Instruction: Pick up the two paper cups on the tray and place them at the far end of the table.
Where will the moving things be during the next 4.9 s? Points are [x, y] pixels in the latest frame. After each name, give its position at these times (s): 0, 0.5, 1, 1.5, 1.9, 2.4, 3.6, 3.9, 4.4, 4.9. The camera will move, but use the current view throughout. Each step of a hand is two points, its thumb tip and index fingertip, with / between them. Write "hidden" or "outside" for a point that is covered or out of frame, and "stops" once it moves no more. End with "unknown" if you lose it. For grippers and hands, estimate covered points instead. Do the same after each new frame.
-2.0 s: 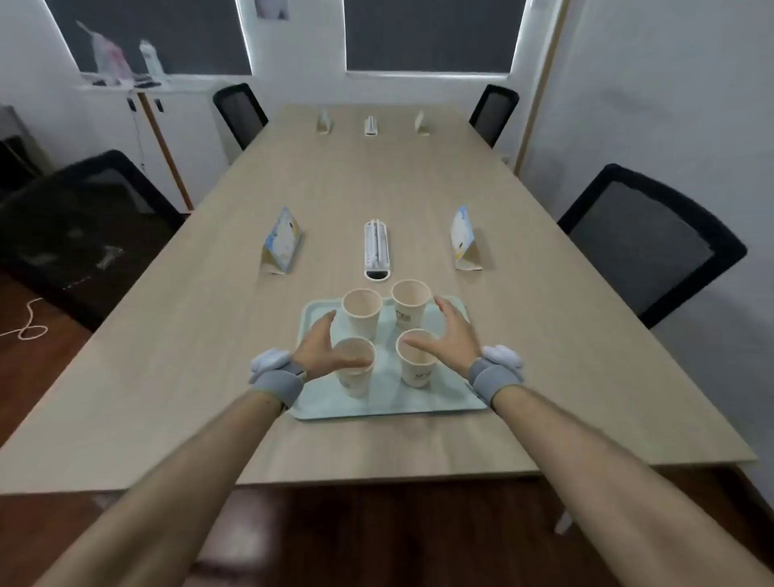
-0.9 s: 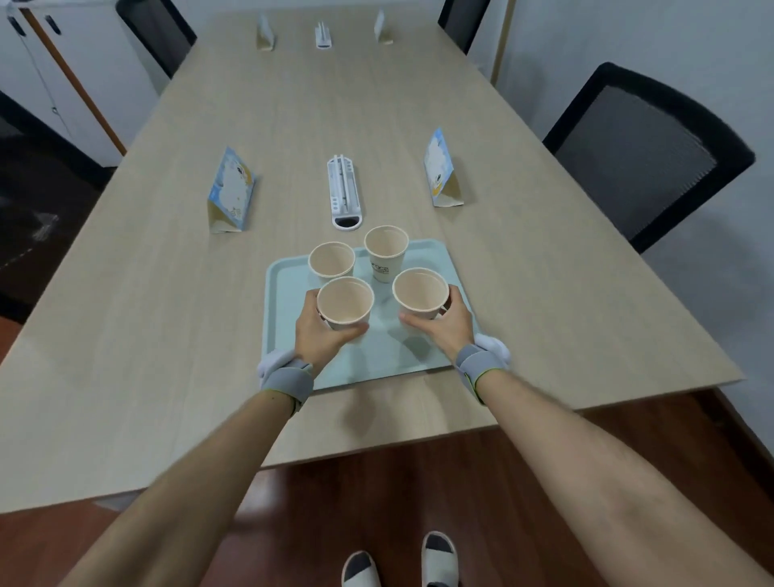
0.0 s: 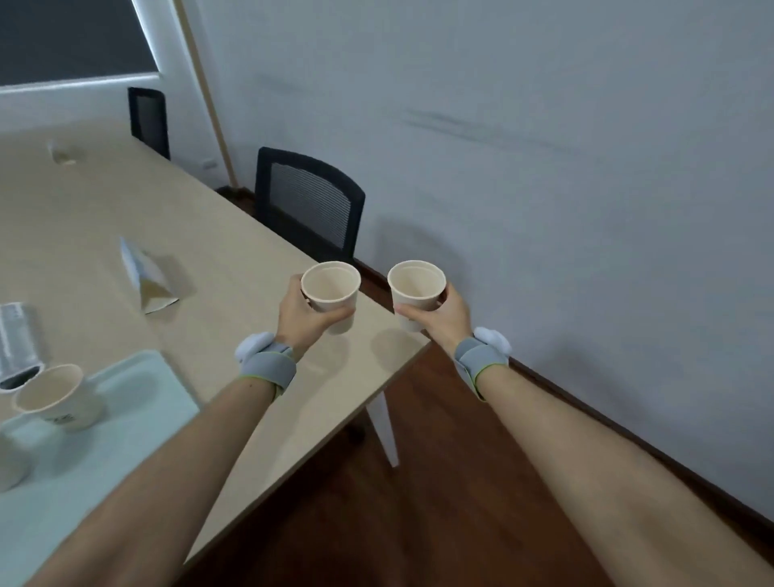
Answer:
paper cup: [331, 294] [418, 227] [414, 164] [390, 143] [338, 125] [267, 108] [96, 154] [79, 177] [67, 224] [71, 285]
paper cup: [416, 292] [488, 230] [465, 165] [430, 134] [375, 119] [304, 100] [126, 107] [95, 115] [75, 132] [67, 150]
left hand: [351, 306]/[322, 279] [436, 234]/[408, 216] [427, 170]/[407, 156] [401, 146]/[382, 135] [349, 127]/[330, 119] [279, 109]/[261, 102] [117, 142]/[94, 142] [96, 157]/[78, 158] [81, 193]/[66, 197] [81, 246]/[70, 257]
right hand: [394, 306]/[420, 278] [471, 241]/[488, 223] [452, 174]/[462, 163] [421, 144]/[425, 137] [368, 127]/[371, 120] [298, 109]/[298, 102] [123, 130]/[109, 125] [94, 144]/[74, 141] [78, 167]/[51, 168] [72, 191]/[40, 191]

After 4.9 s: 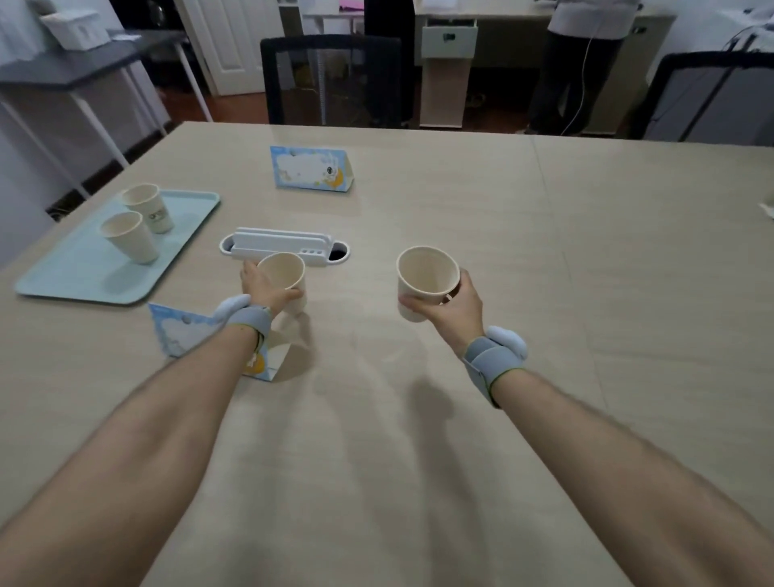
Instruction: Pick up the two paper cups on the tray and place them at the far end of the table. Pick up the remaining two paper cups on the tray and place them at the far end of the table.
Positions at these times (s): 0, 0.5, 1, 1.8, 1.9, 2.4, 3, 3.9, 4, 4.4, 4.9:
paper cup: [426, 281] [432, 288] [486, 297] outside outside outside outside outside stops
left hand: [303, 290]/[263, 267] [303, 291]/[258, 271] [362, 285]/[332, 265] outside/[746, 308] outside outside outside [496, 472]/[469, 442] [361, 553]/[341, 521] unknown
right hand: [401, 298]/[434, 268] [406, 305]/[439, 276] [463, 309]/[499, 285] outside outside outside outside [623, 414]/[616, 386] [516, 440]/[511, 403] outside unknown

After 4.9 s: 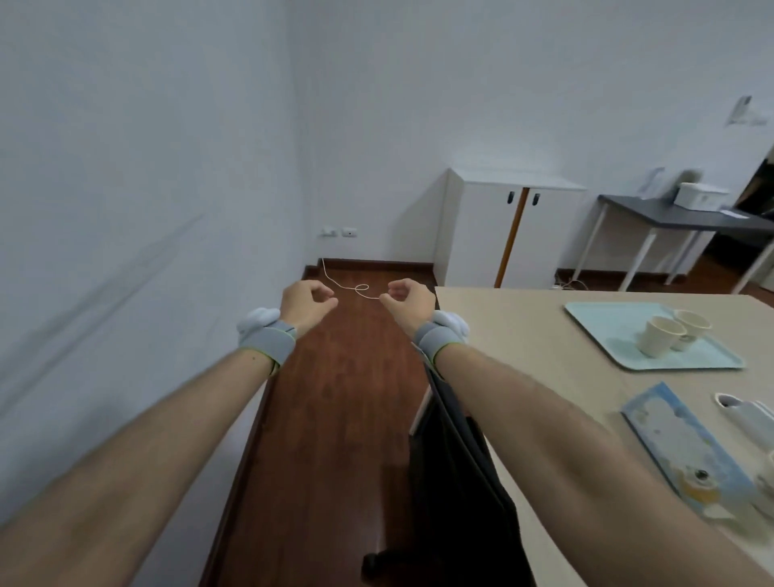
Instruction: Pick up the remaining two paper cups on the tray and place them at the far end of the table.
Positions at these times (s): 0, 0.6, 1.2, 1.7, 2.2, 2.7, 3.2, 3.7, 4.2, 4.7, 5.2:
paper cup: [689, 329] [689, 329] [689, 329] [689, 329] [689, 329] [689, 329] [689, 329] [689, 329] [689, 329] [695, 326] [772, 264]
paper cup: [659, 336] [659, 336] [659, 336] [659, 336] [659, 336] [659, 336] [659, 336] [659, 336] [659, 336] [666, 332] [752, 283]
left hand: [335, 300]/[332, 297] [328, 233]/[330, 233] [378, 203]/[379, 205] [440, 196]/[442, 198] [516, 205]/[519, 207] [581, 216]/[583, 219] [641, 243]/[645, 248] [670, 279]/[675, 286] [659, 310]/[703, 325] [675, 317]/[707, 322] [755, 259]/outside
right hand: [382, 295]/[385, 289] [362, 235]/[365, 235] [402, 210]/[405, 211] [457, 204]/[461, 206] [531, 216]/[537, 219] [591, 228]/[598, 231] [632, 258]/[643, 263] [638, 289]/[645, 297] [648, 311]/[640, 328] [670, 317]/[665, 328] [743, 268]/[758, 281]

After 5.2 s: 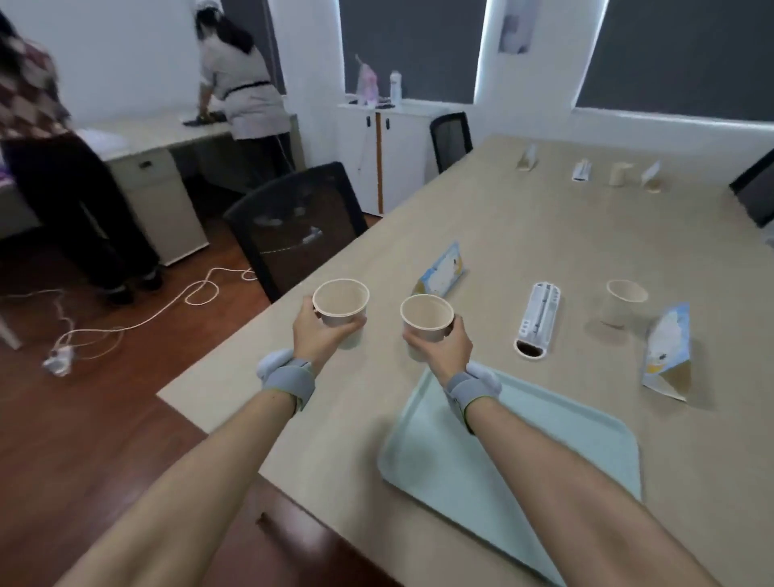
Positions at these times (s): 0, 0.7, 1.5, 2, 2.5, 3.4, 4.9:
paper cup: [341, 309] outside [13, 230] [153, 177] [249, 151] [379, 132] [514, 190]
paper cup: [427, 323] [51, 337] [83, 222] [192, 178] [281, 159] [397, 141] [496, 221]
left hand: [365, 320]/[335, 297] outside [29, 233]/[0, 222] [157, 183]/[150, 170] [252, 156]/[250, 146] [379, 136]/[383, 128] [500, 195]/[521, 186]
right hand: [402, 331]/[433, 315] [16, 360]/[63, 320] [61, 229]/[91, 215] [174, 179]/[199, 173] [266, 157]/[287, 156] [385, 138]/[401, 140] [498, 213]/[497, 223]

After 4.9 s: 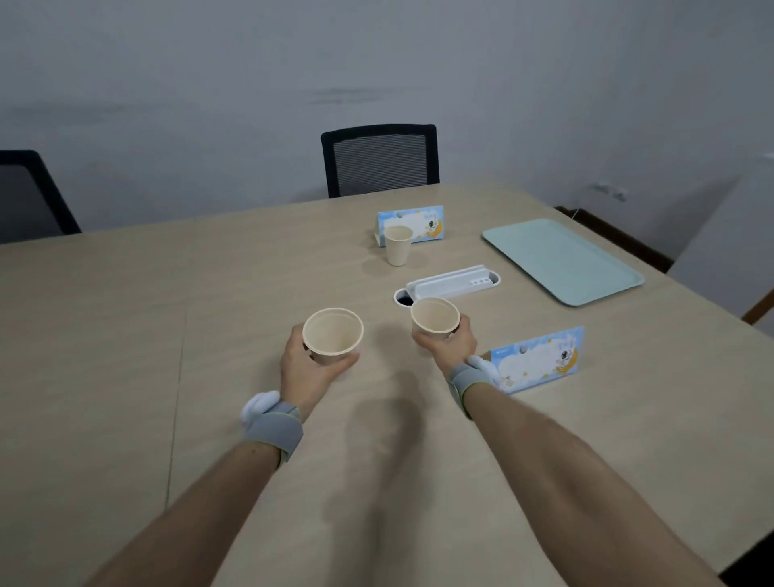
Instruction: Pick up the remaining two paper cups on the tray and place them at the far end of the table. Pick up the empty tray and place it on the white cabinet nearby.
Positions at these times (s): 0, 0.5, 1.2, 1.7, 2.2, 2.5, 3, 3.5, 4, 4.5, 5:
paper cup: [333, 338] [357, 331] [343, 340] [144, 412] outside outside outside outside outside hidden hidden
left hand: [357, 356]/[325, 324] [377, 346]/[349, 318] [366, 355]/[333, 327] [182, 424]/[129, 405] outside outside outside outside outside [241, 461]/[242, 474] outside
right hand: [413, 333]/[441, 317] [428, 323]/[457, 314] [422, 344]/[453, 334] [249, 403]/[272, 378] outside outside outside outside outside [353, 479]/[370, 456] outside

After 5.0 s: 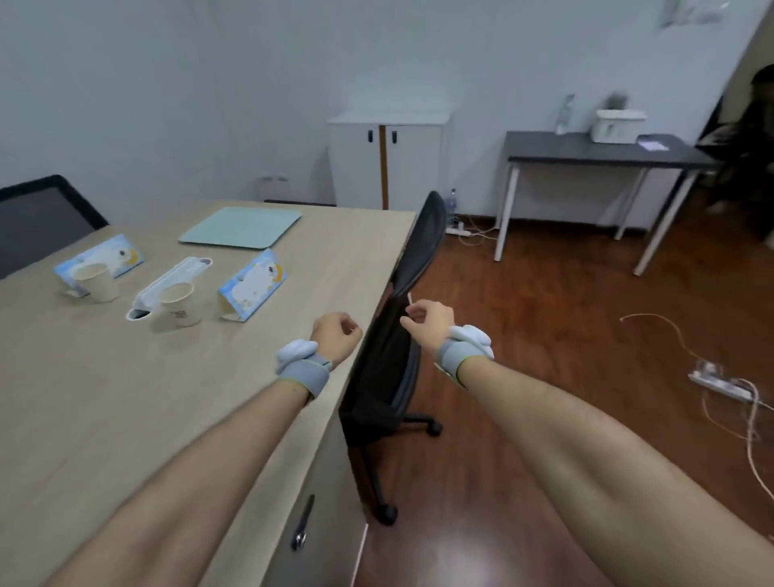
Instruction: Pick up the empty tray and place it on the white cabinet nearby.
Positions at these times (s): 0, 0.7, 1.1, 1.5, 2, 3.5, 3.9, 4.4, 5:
left hand: [356, 329]/[356, 333] [555, 274]/[550, 276] [542, 223]/[538, 226] [524, 181]/[521, 184] [486, 155]/[483, 157] [308, 148]/[305, 152] [252, 150]/[248, 154] [226, 178]/[222, 183] [265, 212]/[268, 218]
right hand: [402, 319]/[404, 314] [590, 281]/[587, 278] [576, 231]/[573, 230] [551, 186]/[550, 186] [506, 158]/[504, 158] [314, 145]/[311, 146] [262, 153]/[258, 154] [210, 180]/[205, 183] [205, 208]/[199, 214]

